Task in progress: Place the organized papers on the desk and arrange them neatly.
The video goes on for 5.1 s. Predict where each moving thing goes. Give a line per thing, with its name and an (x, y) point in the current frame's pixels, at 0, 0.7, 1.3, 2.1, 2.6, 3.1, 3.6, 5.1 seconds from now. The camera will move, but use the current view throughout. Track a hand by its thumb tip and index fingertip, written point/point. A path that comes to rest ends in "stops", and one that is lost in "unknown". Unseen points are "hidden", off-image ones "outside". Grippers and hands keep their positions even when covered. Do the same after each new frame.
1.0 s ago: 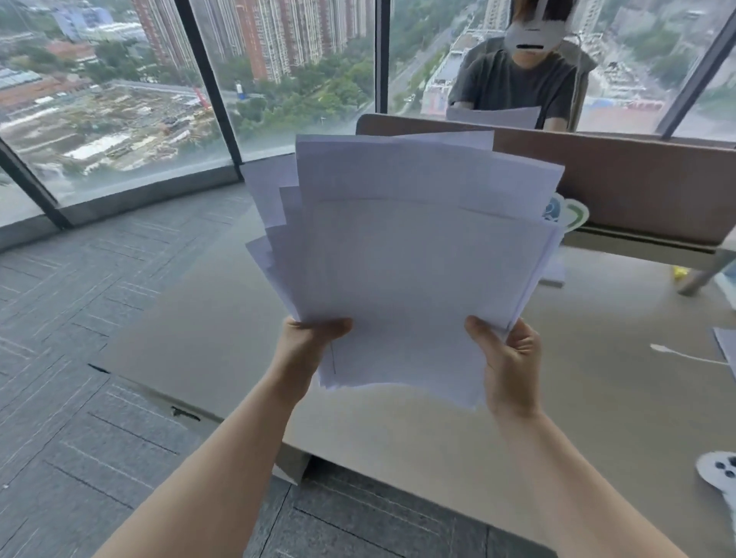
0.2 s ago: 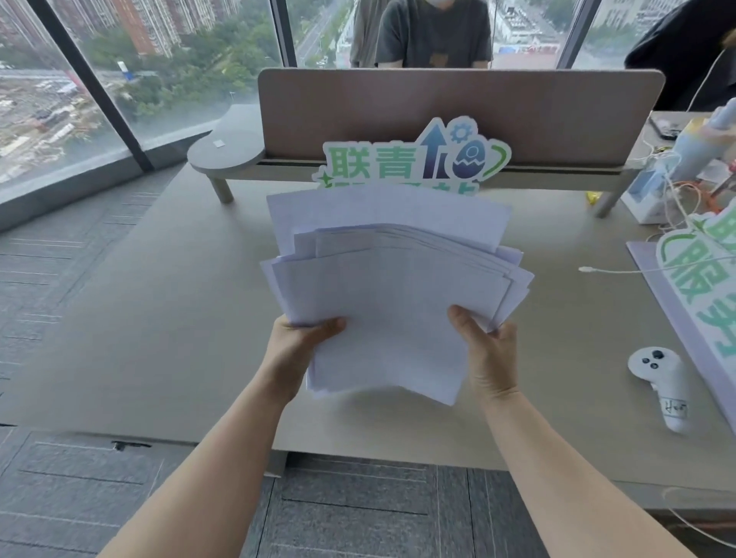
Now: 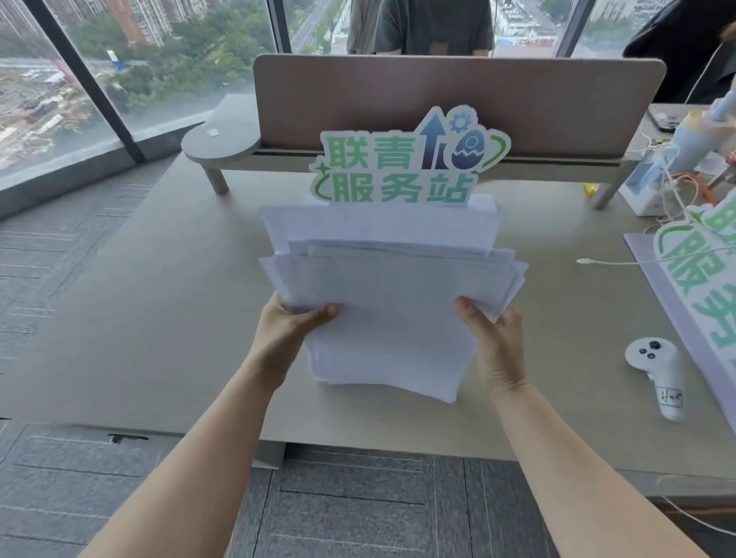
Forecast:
stack of white papers: (392, 301) (396, 300) (392, 279) (372, 335) (381, 328) (369, 332) (372, 317) (323, 292)
left hand: (340, 312)/(324, 283) (354, 336)/(346, 306) (336, 280)/(331, 282) (355, 304)/(358, 305) (326, 290)/(317, 264) (302, 320)/(289, 292) (312, 326)/(305, 303) (281, 329)/(272, 318)
right hand: (457, 301)/(457, 285) (439, 331)/(432, 326) (469, 299)/(527, 255) (447, 338)/(444, 321) (446, 329)/(444, 317) (442, 332)/(442, 316) (437, 333)/(440, 320) (402, 298)/(400, 289)

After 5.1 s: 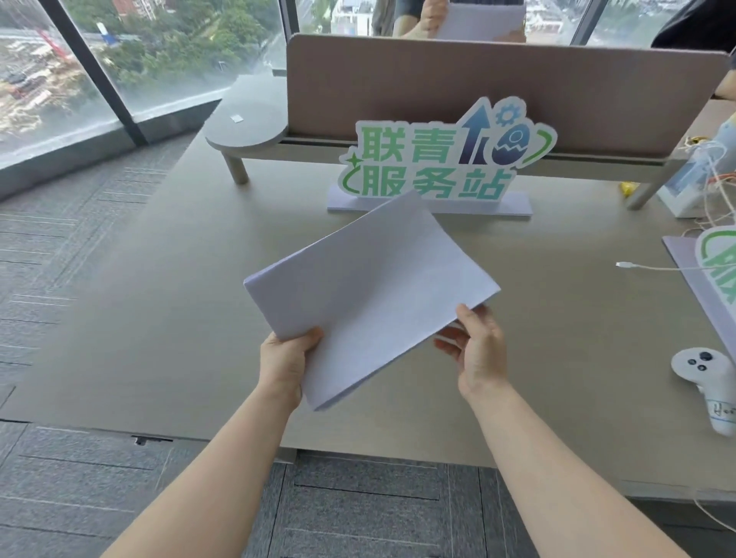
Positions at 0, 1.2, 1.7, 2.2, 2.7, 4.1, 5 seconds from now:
stack of white papers: (370, 297) (336, 281) (293, 272) (278, 268) stops
left hand: (324, 335)/(314, 323) (273, 293)/(283, 285) (236, 281)/(244, 278) (227, 278)/(234, 279) (227, 276)/(230, 273) (229, 239)/(246, 231) (231, 235)/(237, 234)
right hand: (456, 306)/(455, 296) (386, 259)/(387, 277) (345, 266)/(344, 273) (329, 261)/(327, 266) (331, 260)/(330, 265) (331, 242)/(326, 235) (331, 241)/(332, 236)

